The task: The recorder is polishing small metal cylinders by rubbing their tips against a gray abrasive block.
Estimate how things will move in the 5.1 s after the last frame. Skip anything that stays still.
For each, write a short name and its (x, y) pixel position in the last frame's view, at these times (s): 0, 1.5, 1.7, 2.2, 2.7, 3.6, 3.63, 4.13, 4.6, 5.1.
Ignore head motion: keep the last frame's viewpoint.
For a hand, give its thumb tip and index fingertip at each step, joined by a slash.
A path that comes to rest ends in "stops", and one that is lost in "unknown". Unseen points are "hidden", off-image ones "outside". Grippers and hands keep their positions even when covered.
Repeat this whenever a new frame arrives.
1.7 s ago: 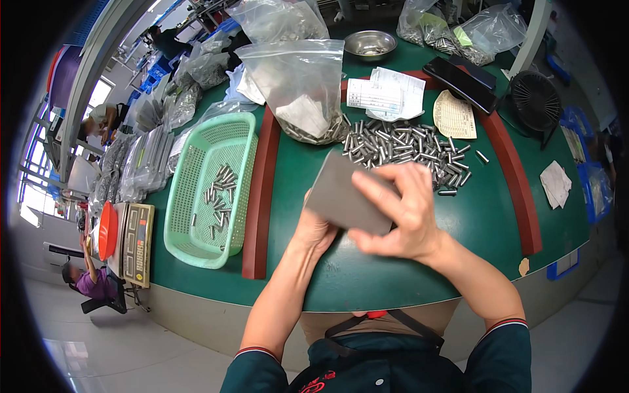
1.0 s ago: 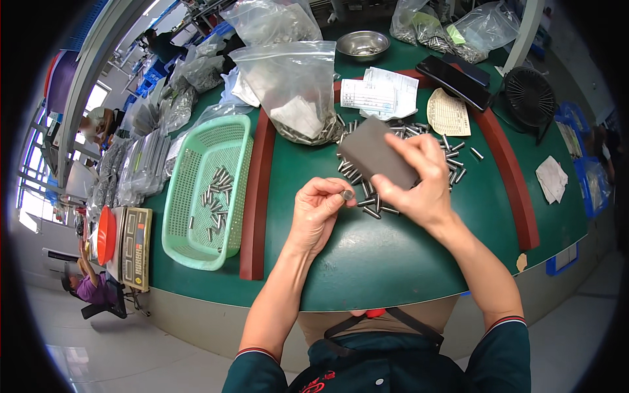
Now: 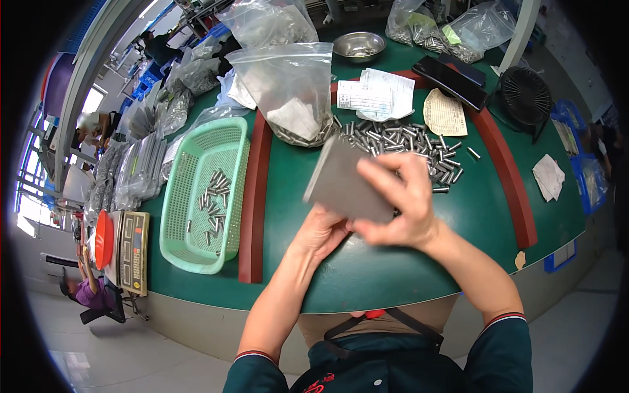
gray abrasive block: (352, 183) (339, 211) (388, 146) (348, 192) (382, 148) (371, 154) (384, 146) (395, 138) (371, 161) (343, 209)
small metal cylinder: hidden hidden (340, 199) (323, 188) (307, 177) (332, 202) (331, 201) (333, 192) (333, 194) (321, 192)
left hand: (337, 197)/(346, 189) (328, 197)/(342, 192) (333, 189)/(342, 207) (335, 200)/(343, 197) (295, 171)/(310, 187) (326, 188)/(332, 183) (323, 194)/(331, 190) (320, 194)/(324, 188) (320, 196)/(324, 183) (320, 196)/(320, 180)
right hand: (358, 222)/(362, 167) (348, 240)/(345, 191) (386, 176)/(397, 129) (359, 228)/(357, 174) (387, 176)/(394, 132) (363, 207)/(368, 156) (376, 189)/(385, 143) (394, 165)/(407, 122) (369, 205)/(372, 155) (360, 228)/(357, 174)

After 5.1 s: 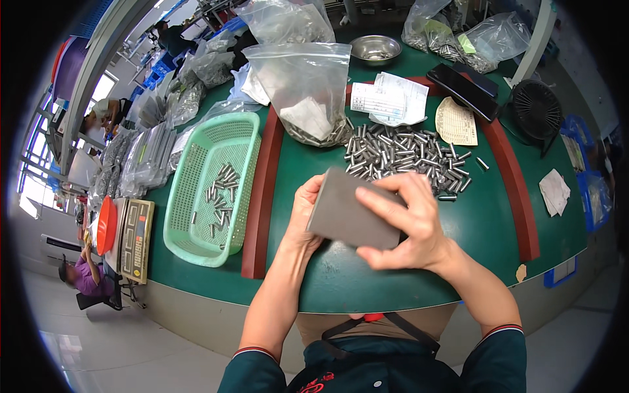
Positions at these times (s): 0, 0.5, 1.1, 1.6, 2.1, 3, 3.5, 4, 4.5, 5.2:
gray abrasive block: (354, 211) (402, 154) (403, 155) (402, 155) (384, 169) (385, 162) (430, 140) (445, 134) (443, 136) (447, 132)
small metal cylinder: (333, 193) (320, 190) (325, 191) (331, 188) (337, 183) (366, 200) (347, 205) (323, 213) hidden hidden
left hand: (332, 196)/(332, 181) (309, 192)/(316, 186) (313, 195)/(320, 189) (317, 191)/(324, 186) (323, 186)/(329, 180) (350, 201)/(358, 190) (357, 190)/(369, 181) (327, 215)/(319, 210) (209, 256)/(187, 244) (343, 274)/(344, 256)
right hand: (369, 232)/(370, 178) (399, 185)/(413, 142) (400, 184)/(413, 141) (400, 185)/(414, 142) (383, 205)/(394, 156) (380, 196)/(400, 146) (430, 169)/(439, 127) (449, 152)/(455, 119) (448, 153)/(453, 122) (451, 147)/(454, 117)

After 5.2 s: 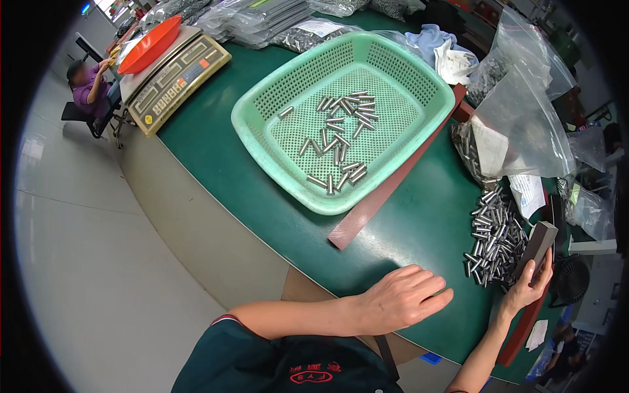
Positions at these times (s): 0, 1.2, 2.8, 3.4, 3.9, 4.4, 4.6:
gray abrasive block: (536, 253) (534, 254) (519, 249) stops
left hand: (423, 302)/(442, 291) (334, 175)/(332, 167) (471, 227)/(474, 222) (474, 240)/(479, 216) (473, 242)/(486, 213) (471, 246)/(486, 217) (470, 247)/(486, 219)
right hand: (530, 263)/(547, 249) (529, 267)/(546, 253) (499, 265)/(531, 248) (499, 264)/(530, 247) unknown

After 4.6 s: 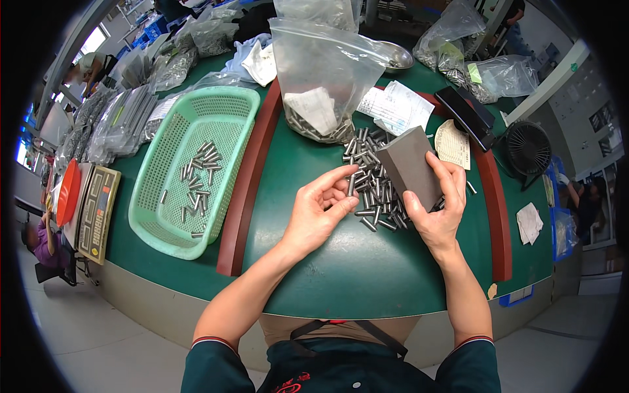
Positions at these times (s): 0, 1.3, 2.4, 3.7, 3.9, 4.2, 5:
gray abrasive block: (409, 169) hidden (422, 164) (414, 169) (401, 178) (397, 183) (393, 184)
small metal cylinder: (352, 185) (353, 184) (352, 190) (339, 170) (351, 178) (353, 181) hidden
left hand: (352, 203)/(353, 167) (352, 196)/(356, 166) (346, 189)/(363, 173) (339, 181)/(346, 155) (345, 188)/(358, 168) (344, 190)/(357, 177) (352, 194)/(361, 189)

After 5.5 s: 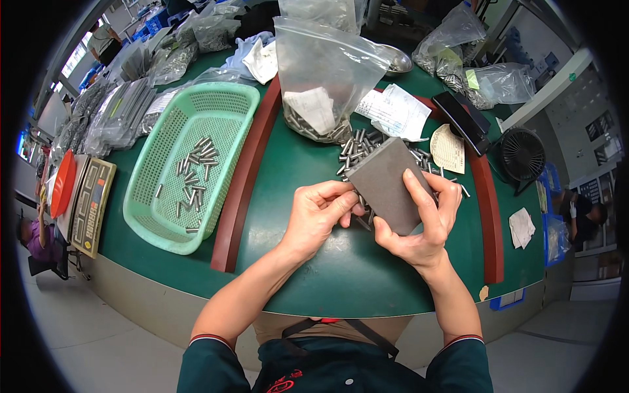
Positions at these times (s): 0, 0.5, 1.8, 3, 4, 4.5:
gray abrasive block: (391, 185) (392, 189) (385, 185) (457, 164) (462, 154) (460, 159)
left hand: (353, 196)/(361, 196) (355, 201)/(361, 206) (349, 197)/(356, 195) (331, 167)/(344, 159) (330, 184)/(330, 172) (344, 226)/(348, 217)
right hand: (378, 220)/(402, 173) (377, 220)/(402, 175) (374, 221)/(399, 176) (455, 179)/(475, 154) (450, 174)/(481, 149) (444, 175)/(477, 149)

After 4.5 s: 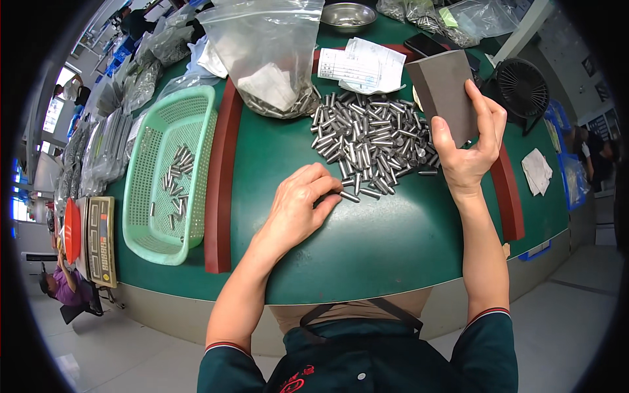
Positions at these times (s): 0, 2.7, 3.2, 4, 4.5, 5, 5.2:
gray abrasive block: (444, 97) hidden (435, 100) (434, 99) (371, 149) (368, 148) (361, 161)
small metal cylinder: (349, 196) (319, 163) (325, 171) (331, 179) (316, 164) (317, 161) (311, 159)
left hand: (332, 199)/(334, 188) (312, 170)/(314, 158) (318, 176)/(317, 159) (321, 182)/(319, 161) (309, 170)/(307, 152) stops

